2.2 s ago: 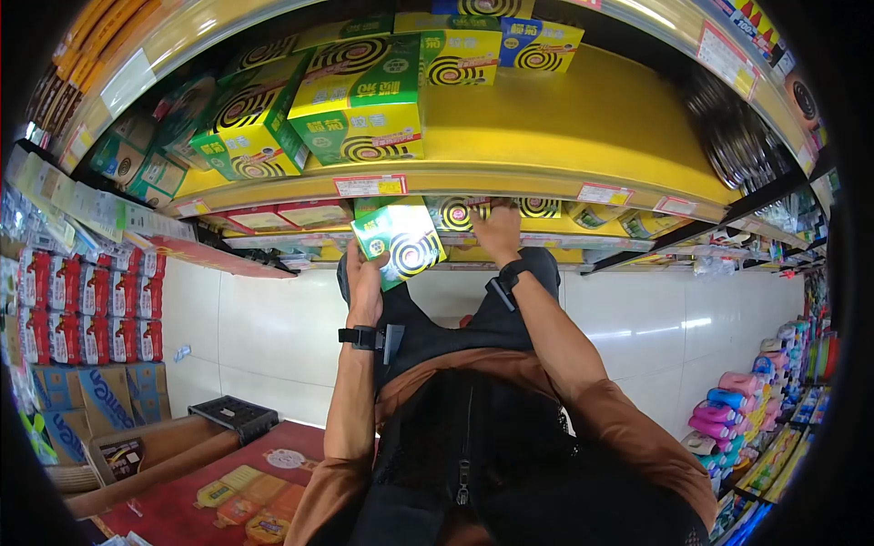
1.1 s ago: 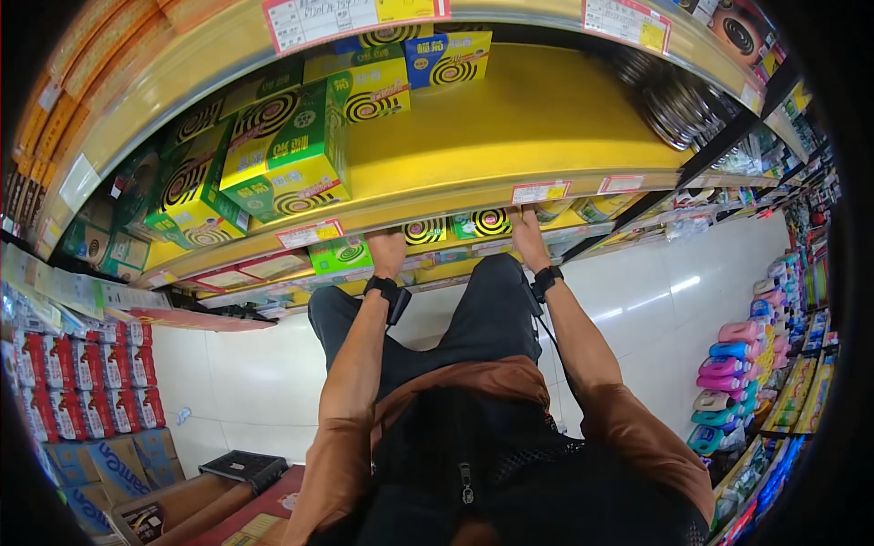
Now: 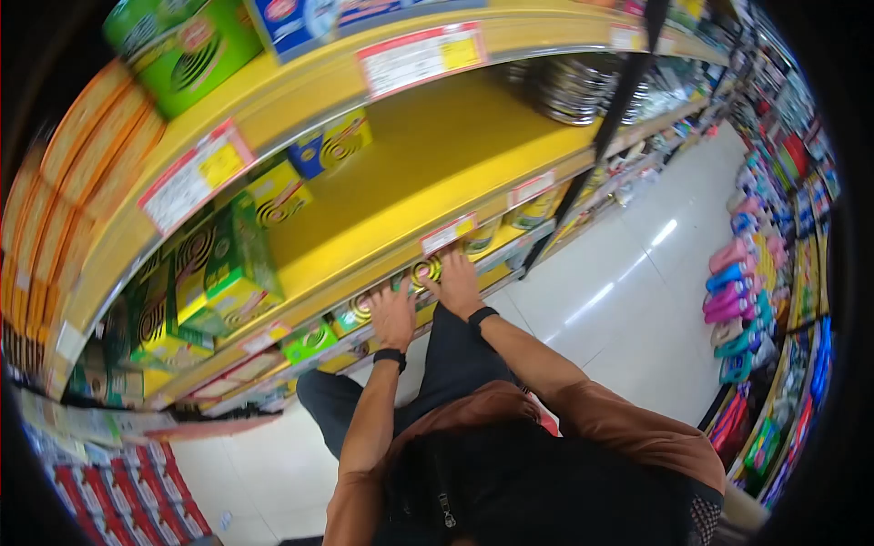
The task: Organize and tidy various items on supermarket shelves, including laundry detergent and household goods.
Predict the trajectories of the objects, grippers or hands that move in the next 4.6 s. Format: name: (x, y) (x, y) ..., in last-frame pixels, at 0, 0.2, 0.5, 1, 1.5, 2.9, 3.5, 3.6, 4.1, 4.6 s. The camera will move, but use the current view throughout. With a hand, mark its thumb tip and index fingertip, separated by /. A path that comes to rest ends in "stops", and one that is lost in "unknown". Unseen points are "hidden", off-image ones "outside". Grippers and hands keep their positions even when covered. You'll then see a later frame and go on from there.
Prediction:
green and yellow mosquito coil box: (356, 311) (350, 315) (344, 298) (344, 298) (344, 298) hidden hidden hidden hidden hidden
red plastic stool: hidden hidden hidden (529, 395) (582, 393) (671, 343) (721, 245) (718, 227) (698, 174) (684, 171)
left hand: (415, 296)/(407, 274) (408, 297)/(401, 279) (412, 303)/(409, 285) (460, 307)/(465, 292) (510, 303)/(509, 295) (710, 202)/(706, 203) (714, 157)/(711, 159) (710, 155)/(707, 157) (697, 148)/(693, 151) (675, 158)/(669, 161)
right hand: (424, 276)/(444, 244) (452, 297)/(468, 265) (517, 385)/(526, 370) (517, 404)/(514, 399) (578, 372)/(571, 379) (710, 345)/(704, 355) (738, 252)/(737, 262) (735, 241)/(734, 250) (717, 195)/(717, 201) (706, 199)/(707, 203)

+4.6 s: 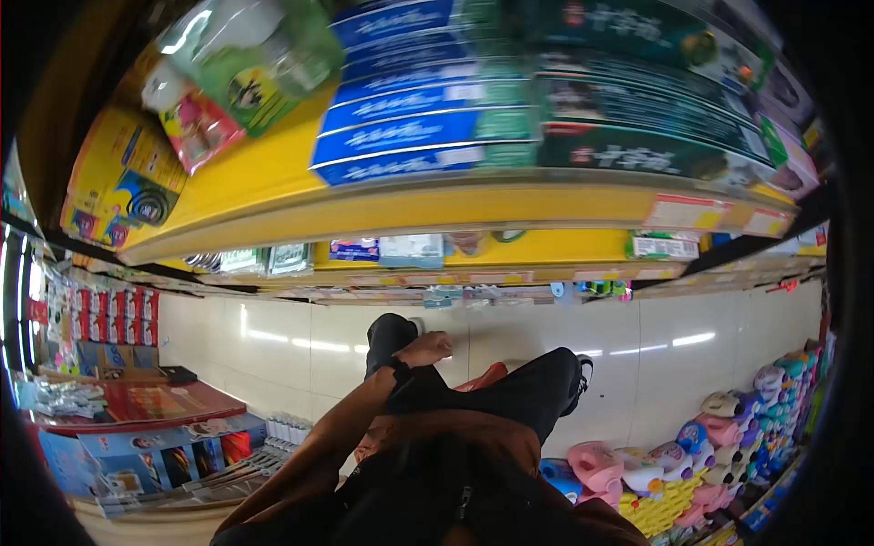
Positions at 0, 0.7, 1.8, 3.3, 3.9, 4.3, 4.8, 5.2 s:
red plastic stool: (482, 378) (435, 373) stops
dark green and white fly paper pack: (289, 258) (289, 258) (336, 302) (352, 344) (282, 310) (257, 284) (291, 222) (280, 230)
dark green and white fly paper pack: hidden hidden (252, 268) (305, 246) (314, 237) stops
light green and white fly paper pack: (243, 259) (243, 259) (243, 259) (243, 259) (243, 259) (243, 259) (243, 259) (237, 237)
left hand: (455, 352)/(453, 346) (295, 279)/(291, 270) (317, 335)/(293, 317) (330, 285)/(320, 267) (266, 331)/(257, 305) (240, 302)/(232, 280) (246, 232)/(222, 222) (246, 219)/(207, 200)
right hand: (553, 434)/(555, 437) (544, 444)/(548, 446) (335, 306)/(338, 291) (356, 335)/(359, 328) (292, 302)/(294, 292) (271, 286)/(282, 276) (293, 237)/(313, 206) (297, 254)/(294, 217)

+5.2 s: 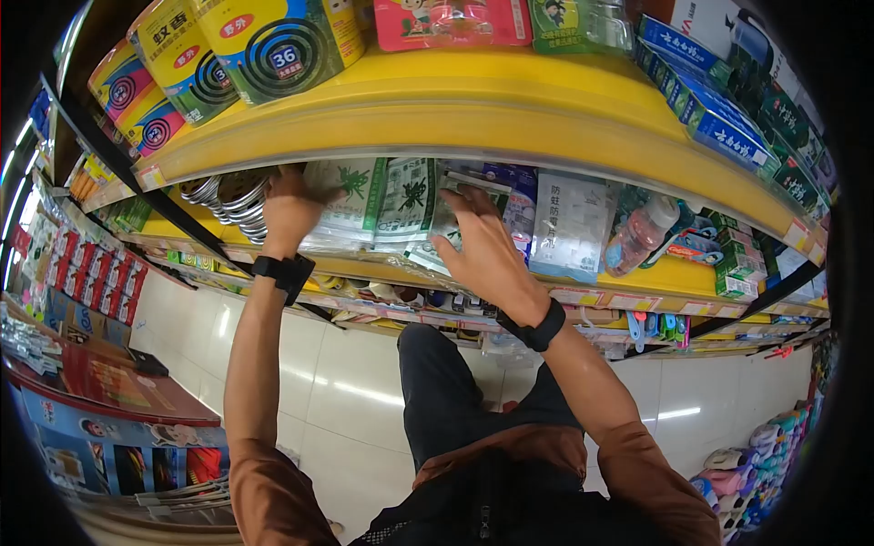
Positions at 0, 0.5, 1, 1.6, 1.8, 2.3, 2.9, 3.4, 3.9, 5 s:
light green and white fly paper pack: (341, 198) (367, 212) (559, 314) (562, 340) (532, 328) (378, 310) (357, 194) (365, 196) stops
left hand: (339, 188)/(292, 150) (328, 198)/(317, 185) (489, 293)/(484, 277) (467, 263)/(449, 231) (458, 294)/(450, 265) (359, 298)/(330, 253) (338, 190)/(334, 174) (559, 247)/(540, 200) (637, 258)/(626, 213) (637, 318)/(646, 297)
right hand: (442, 233)/(451, 186) (476, 241)/(485, 208) (561, 343)/(559, 315) (579, 342)/(569, 329) (555, 337)/(544, 325) (504, 319)/(499, 291) (569, 274)/(591, 240) (631, 283)/(646, 256) (646, 250)/(683, 219) (743, 277)/(743, 256)

